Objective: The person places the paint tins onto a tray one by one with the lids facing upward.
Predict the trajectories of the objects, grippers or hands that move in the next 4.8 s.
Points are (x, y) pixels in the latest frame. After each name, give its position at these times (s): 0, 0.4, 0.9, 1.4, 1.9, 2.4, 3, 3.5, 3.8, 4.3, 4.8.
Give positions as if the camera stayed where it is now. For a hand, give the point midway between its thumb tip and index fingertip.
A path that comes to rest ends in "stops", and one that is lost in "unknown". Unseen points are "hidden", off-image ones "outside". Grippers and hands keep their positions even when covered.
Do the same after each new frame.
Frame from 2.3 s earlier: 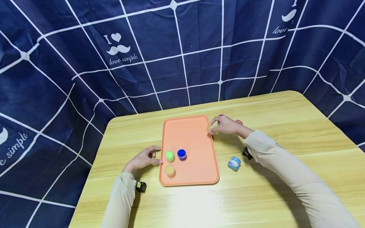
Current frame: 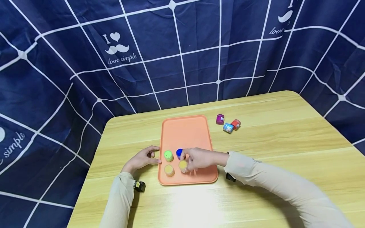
right hand: (188, 168) (187, 171) (186, 170) (186, 169) (187, 167) (199, 153) (220, 155) (234, 157) (238, 160) stops

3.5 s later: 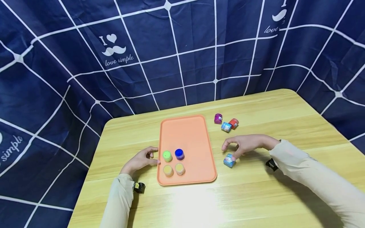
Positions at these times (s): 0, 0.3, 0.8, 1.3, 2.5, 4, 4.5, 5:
light blue paint tin: (229, 161) (229, 161) (229, 161) (230, 160) (229, 157) (210, 158) (200, 165) (194, 167)
right hand: (233, 156) (237, 159) (237, 160) (237, 159) (237, 157) (216, 158) (206, 167) (200, 170)

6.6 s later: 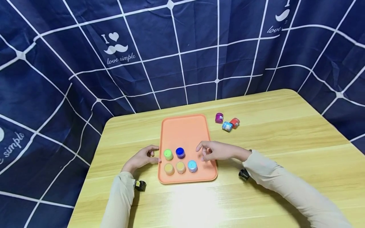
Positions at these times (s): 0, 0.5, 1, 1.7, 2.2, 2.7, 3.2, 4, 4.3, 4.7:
light blue paint tin: (227, 126) (227, 126) (227, 126) (227, 125) (227, 125) (227, 126) (226, 126) (221, 128) (217, 132) (211, 137)
right hand: (205, 156) (221, 135) (228, 126) (230, 123) (230, 123) (230, 125) (230, 126) (225, 128) (221, 132) (216, 138)

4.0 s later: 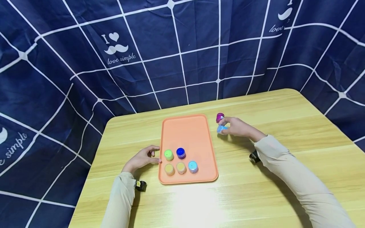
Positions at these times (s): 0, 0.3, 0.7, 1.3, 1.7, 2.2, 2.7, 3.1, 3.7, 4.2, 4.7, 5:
light blue paint tin: (222, 129) (217, 133) (212, 139) (208, 145) (206, 151) (205, 158) (206, 164) stops
right hand: (226, 129) (221, 132) (217, 139) (212, 145) (210, 152) (210, 160) (212, 166) (213, 166) (212, 167) (215, 161) (223, 143) (233, 130)

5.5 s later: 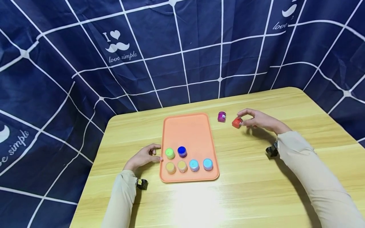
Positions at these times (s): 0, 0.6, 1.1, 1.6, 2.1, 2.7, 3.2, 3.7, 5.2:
red paint tin: (237, 122) (237, 122) (237, 123) (237, 122) (237, 123) (238, 124) (238, 124) (235, 125) (207, 141)
right hand: (246, 120) (246, 120) (245, 121) (245, 122) (244, 123) (245, 124) (247, 124) (244, 126) (212, 141)

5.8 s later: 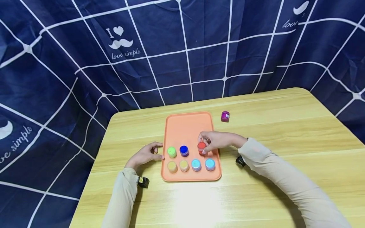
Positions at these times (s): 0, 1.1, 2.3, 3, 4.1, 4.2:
right hand: (207, 149) (206, 150) (221, 120) (230, 113) (229, 118) (229, 118)

